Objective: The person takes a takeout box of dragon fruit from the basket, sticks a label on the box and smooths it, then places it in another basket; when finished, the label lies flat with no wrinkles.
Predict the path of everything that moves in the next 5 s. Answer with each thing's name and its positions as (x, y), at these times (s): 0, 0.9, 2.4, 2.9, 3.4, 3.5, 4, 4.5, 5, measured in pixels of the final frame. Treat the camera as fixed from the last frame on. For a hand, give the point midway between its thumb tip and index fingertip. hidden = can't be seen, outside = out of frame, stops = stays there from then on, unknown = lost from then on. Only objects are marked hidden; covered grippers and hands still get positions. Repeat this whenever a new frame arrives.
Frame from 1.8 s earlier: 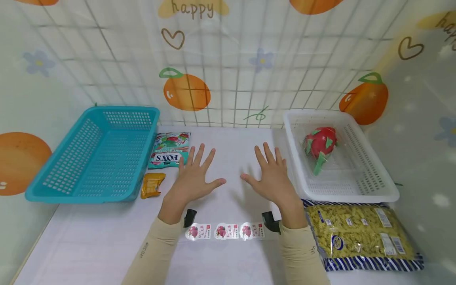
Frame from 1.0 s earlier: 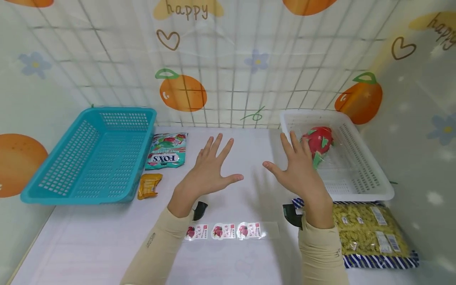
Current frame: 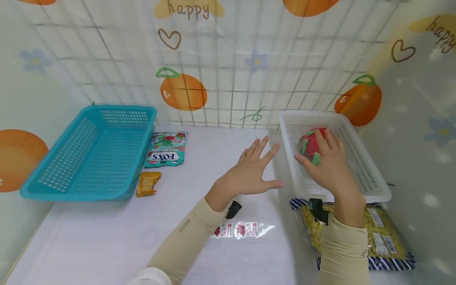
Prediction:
left hand: (280, 163) (316, 166) (318, 166) (319, 169) (321, 168) (321, 168) (319, 165) (318, 160) (316, 158)
right hand: (304, 143) (328, 138) (340, 144) (334, 153) stops

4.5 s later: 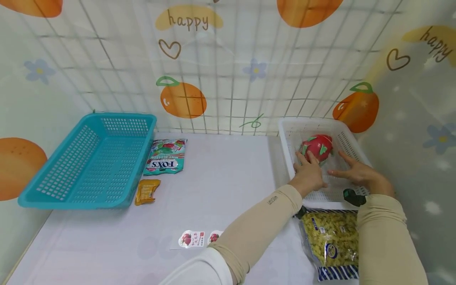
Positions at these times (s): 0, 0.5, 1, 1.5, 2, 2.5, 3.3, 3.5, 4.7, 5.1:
clear takeout box of dragon fruit: (318, 154) (318, 153) (319, 152) (325, 144) (327, 142) (329, 140) (325, 136) (322, 135) (297, 134) (282, 137)
left hand: (317, 166) (315, 164) (316, 162) (321, 156) (322, 153) (324, 152) (319, 149) (316, 150) (290, 149) (274, 152)
right hand: (333, 160) (333, 159) (334, 157) (340, 151) (342, 148) (344, 147) (341, 143) (338, 142) (310, 143) (293, 145)

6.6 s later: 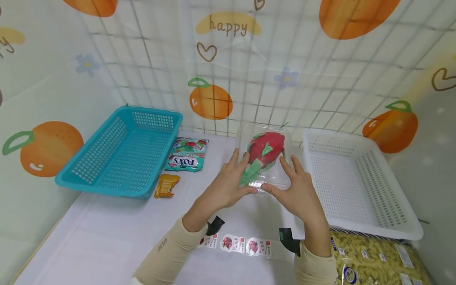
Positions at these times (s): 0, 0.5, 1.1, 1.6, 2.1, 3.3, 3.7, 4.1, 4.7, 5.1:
clear takeout box of dragon fruit: (264, 157) (263, 157) (263, 155) (261, 155) (260, 156) (258, 157) (257, 157) stops
right hand: (271, 169) (269, 174) (270, 173) (269, 173) (266, 174) (264, 174) (263, 174) stops

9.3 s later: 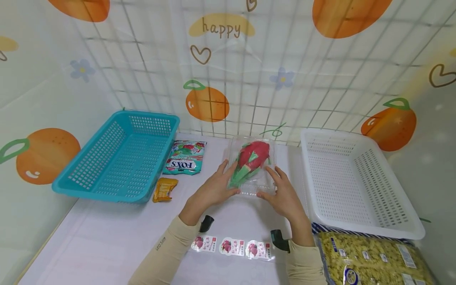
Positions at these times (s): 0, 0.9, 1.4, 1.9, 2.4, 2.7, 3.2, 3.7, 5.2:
strip of dragon fruit labels: (234, 246) (234, 246) (234, 246) (234, 246) (232, 247) (232, 247) (232, 246) (224, 233) (234, 215)
left hand: (237, 176) (208, 198) (199, 223) (198, 238) (198, 240) (199, 242) (196, 240) (198, 205) (238, 174)
right hand: (260, 180) (275, 198) (273, 222) (260, 243) (261, 248) (261, 249) (262, 252) (249, 259) (236, 242)

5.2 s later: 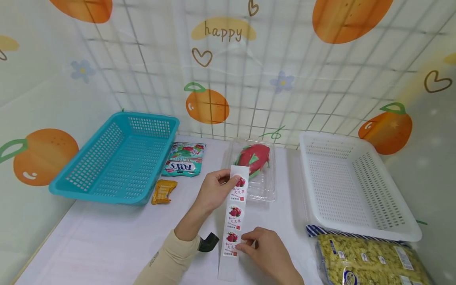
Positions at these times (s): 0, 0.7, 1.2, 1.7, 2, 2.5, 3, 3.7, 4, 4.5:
strip of dragon fruit labels: (234, 217) (238, 220) (240, 223) (241, 222) (242, 223) (242, 224) (243, 222) (242, 222) (243, 226) (242, 228)
left hand: (238, 176) (243, 181) (246, 185) (246, 184) (246, 183) (245, 184) (244, 183) (243, 184) (244, 187) (247, 192)
right hand: (236, 245) (244, 187) (247, 181) (247, 181) (246, 182) (247, 183) (249, 185) (249, 186) (249, 188) (252, 190)

